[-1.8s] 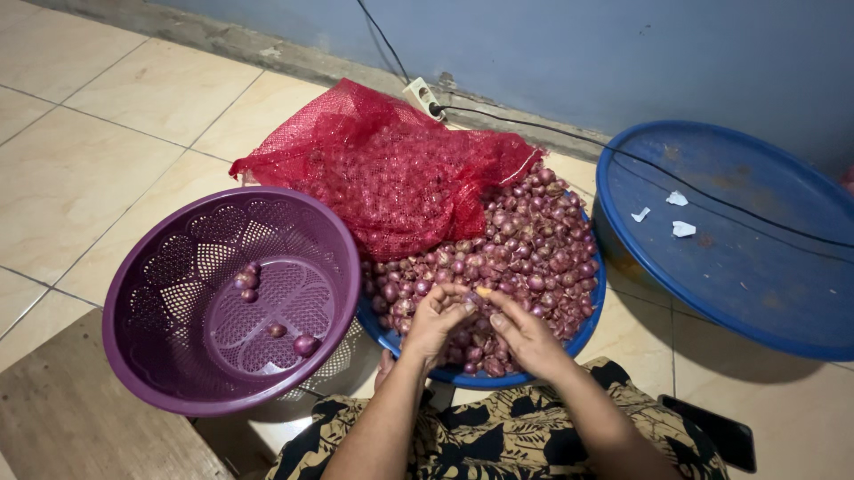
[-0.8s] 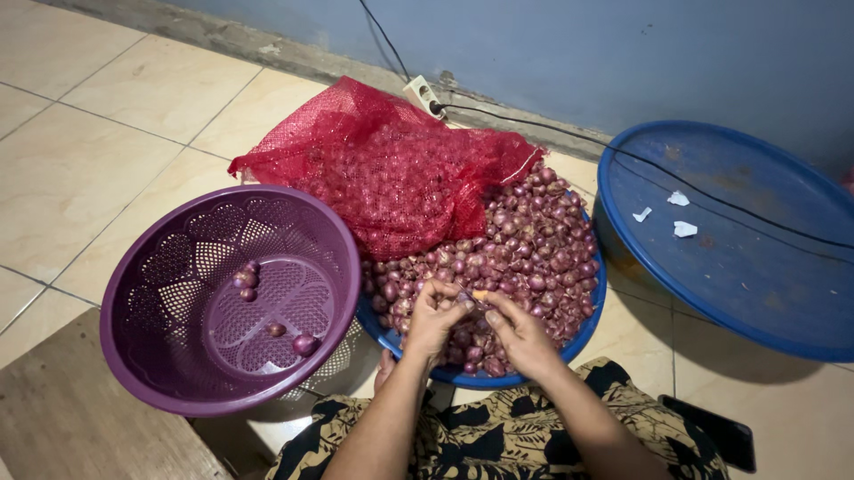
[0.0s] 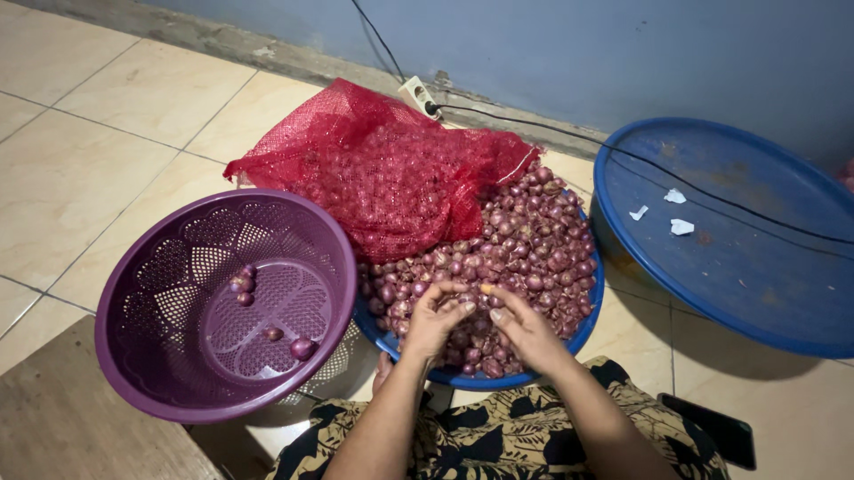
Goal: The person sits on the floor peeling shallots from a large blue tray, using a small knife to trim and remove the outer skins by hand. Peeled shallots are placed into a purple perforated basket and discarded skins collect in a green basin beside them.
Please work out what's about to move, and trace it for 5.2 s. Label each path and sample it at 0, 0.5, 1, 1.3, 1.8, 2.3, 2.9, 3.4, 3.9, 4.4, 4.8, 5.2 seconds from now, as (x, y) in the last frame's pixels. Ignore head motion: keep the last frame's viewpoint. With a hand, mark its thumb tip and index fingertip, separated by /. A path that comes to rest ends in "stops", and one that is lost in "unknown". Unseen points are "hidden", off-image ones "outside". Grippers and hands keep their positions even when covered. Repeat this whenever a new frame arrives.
round purple shallot: (468, 297) (467, 297) (465, 302) (471, 305) (485, 309) (470, 301) (475, 300) (472, 302) (473, 303) (476, 303) (475, 304) (472, 311)
left hand: (469, 307)/(462, 287) (464, 305)/(458, 289) (466, 304)/(459, 294) (473, 310)/(465, 299) (487, 321)/(481, 305) (469, 308)/(457, 289) (462, 302)/(460, 291) (462, 299)/(458, 296) (460, 298)/(459, 298) (467, 303)/(469, 289) (468, 303)/(465, 286) (468, 306)/(464, 295)

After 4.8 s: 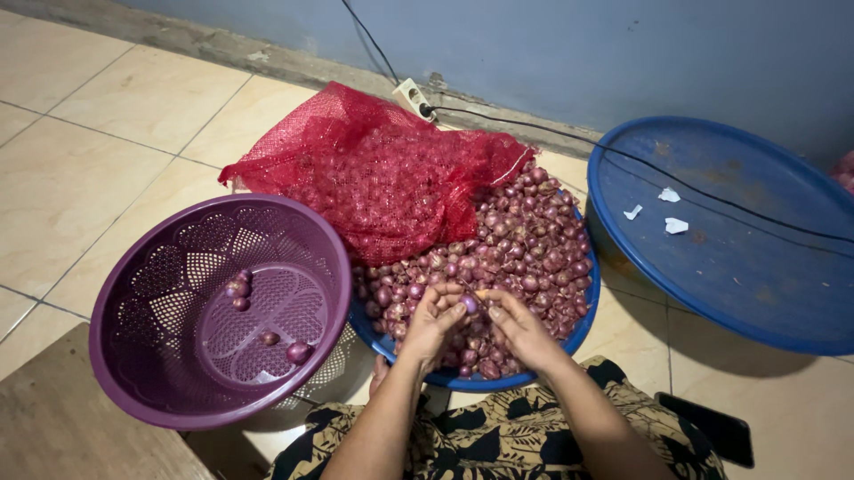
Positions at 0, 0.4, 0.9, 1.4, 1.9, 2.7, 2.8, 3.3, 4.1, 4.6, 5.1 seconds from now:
small green-handled knife: (486, 305) (475, 305) (489, 334) (487, 319) (499, 314) (479, 319) (480, 319) (499, 312) stops
round purple shallot: (468, 305) (466, 310) (333, 314) (210, 319) stops
plump pinkish-purple shallot: hidden hidden hidden (429, 319) (472, 315) (466, 313) (468, 315) (474, 314) (470, 311) stops
left hand: (464, 305)/(460, 287) (464, 308)/(459, 296) (361, 304)/(335, 292) (441, 306)/(437, 300) (464, 318)/(462, 305) (465, 313)/(459, 305) (470, 317)/(463, 307) (479, 325)/(467, 304) (476, 324)/(463, 300) (473, 320)/(461, 300) (469, 318)/(461, 293)
right hand: (491, 311)/(481, 294) (479, 307)/(466, 292) (466, 336)/(475, 317) (451, 318)/(456, 310) (475, 303)/(475, 299) (482, 324)/(479, 306) (482, 320)/(479, 308) (496, 310)/(485, 292) (499, 321)/(487, 301) (497, 323)/(486, 300) (503, 318)/(491, 299)

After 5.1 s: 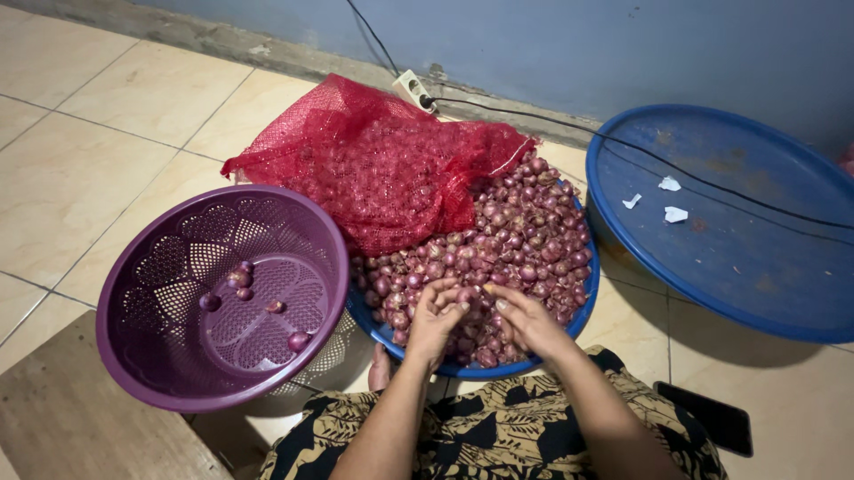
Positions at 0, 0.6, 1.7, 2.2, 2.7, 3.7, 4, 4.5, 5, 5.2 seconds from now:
small green-handled knife: (492, 299) (488, 300) (483, 305) (487, 298) (487, 293) (509, 311) (469, 303) (490, 299) (470, 299) (469, 299)
plump pinkish-purple shallot: (466, 296) (467, 297) (469, 301) (465, 298) (465, 294) (351, 295) (211, 304) stops
left hand: (465, 306)/(457, 282) (466, 306)/(461, 290) (472, 316)/(458, 283) (467, 312)/(460, 286) (465, 307)/(449, 279) (367, 288)/(352, 280) (429, 298)/(418, 287) (471, 303)/(469, 293) (463, 298)/(453, 287) (461, 300)/(450, 288)
right hand: (498, 307)/(487, 288) (496, 308)/(484, 291) (486, 321)/(477, 288) (492, 307)/(483, 286) (496, 305)/(489, 283) (493, 309)/(496, 293) (462, 323)/(478, 308) (472, 288)/(469, 283) (479, 305)/(474, 285) (475, 304)/(473, 287)

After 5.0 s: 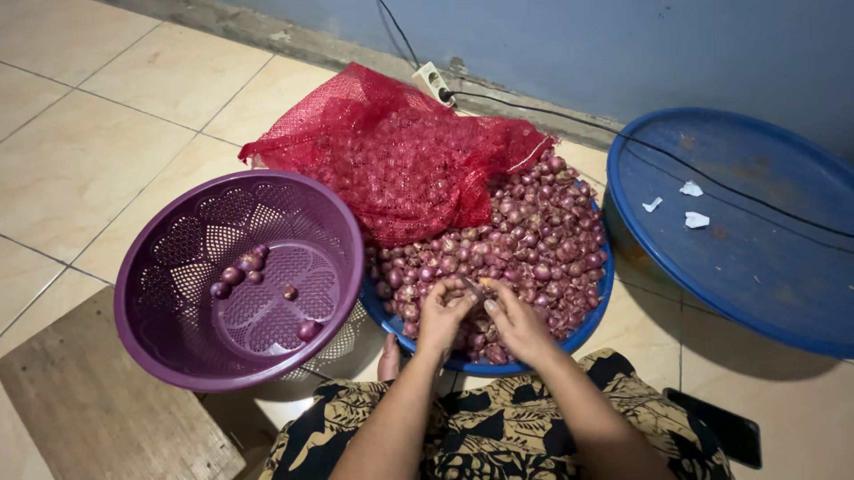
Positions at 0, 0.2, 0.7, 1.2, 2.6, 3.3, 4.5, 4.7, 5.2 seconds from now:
small green-handled knife: (482, 295) (480, 294) (488, 298) (489, 298) (479, 320) (492, 319) (502, 302) (501, 303) (497, 293)
small pink shallot: (468, 292) (468, 292) (474, 296) (475, 289) (330, 258) (301, 315) stops
small pale tapered shallot: hidden hidden hidden hidden hidden (458, 315) (482, 299) (482, 294) (481, 291)
left hand: (474, 293)/(464, 282) (472, 295)/(462, 282) (481, 301)/(473, 291) (470, 291)/(470, 282) (366, 279)/(338, 266) (471, 331)/(468, 319) (484, 300)/(483, 296) (480, 298)/(481, 293) (474, 294)/(475, 284)
right hand: (490, 301)/(486, 281) (487, 299)/(485, 282) (487, 294)/(484, 287) (492, 304)/(484, 285) (481, 336)/(479, 311) (475, 316)/(478, 296) (484, 297)/(481, 283) (475, 299)/(477, 284) (491, 291)/(486, 275)

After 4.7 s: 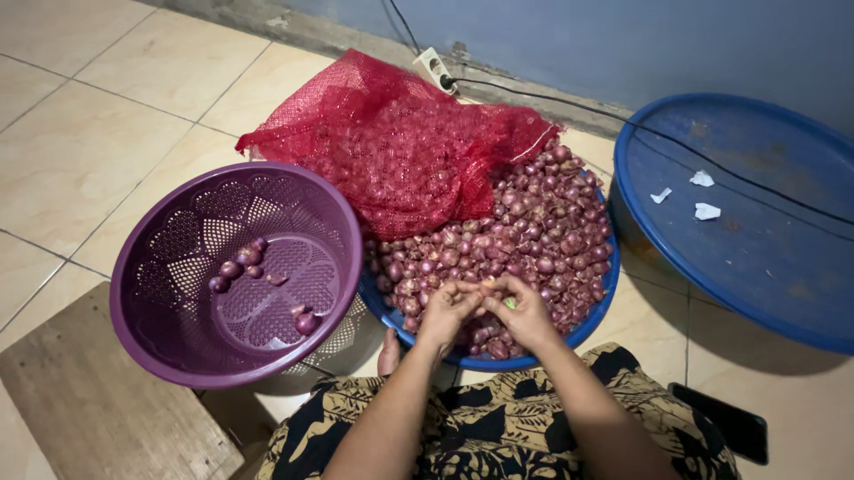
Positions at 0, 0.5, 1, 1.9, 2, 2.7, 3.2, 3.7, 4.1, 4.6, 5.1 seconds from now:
small green-handled knife: (502, 297) (498, 287) (491, 290) (489, 292) (488, 293) (479, 242) (502, 278) (484, 278) stops
small pale tapered shallot: (482, 289) (481, 286) (476, 286) (477, 288) (478, 291) (242, 316) stops
left hand: (480, 292)/(482, 286) (475, 288)/(476, 277) (476, 288)/(477, 276) (479, 289)/(473, 282) (482, 293)/(474, 286) (440, 281)/(431, 263) (466, 281)/(464, 260) (466, 281)/(458, 262) (462, 278)/(459, 263) stops
right hand: (475, 293)/(477, 278) (492, 285)/(487, 269) (492, 288)/(485, 271) (492, 296)/(484, 280) (485, 292)/(475, 277) (473, 259)/(476, 233) (483, 275)/(479, 262) (491, 289)/(483, 269) stops

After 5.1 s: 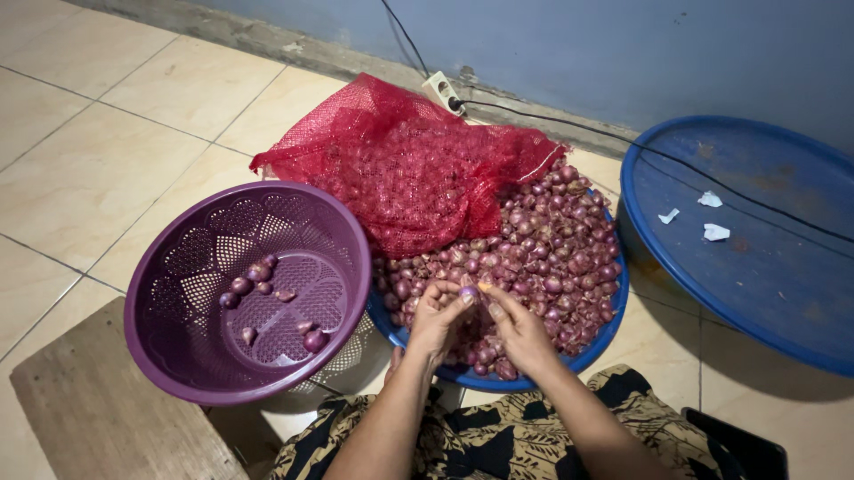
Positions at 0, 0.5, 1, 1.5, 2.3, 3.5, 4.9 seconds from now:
small green-handled knife: (486, 299) (490, 297) (490, 297) (488, 298) (493, 298) (488, 298) (507, 293)
right hand: (491, 306)/(485, 285) (496, 306)/(487, 286) (494, 300)/(486, 280) (490, 305)/(484, 277) (500, 310)/(492, 287) (490, 312)/(488, 282) (509, 300)/(507, 284)

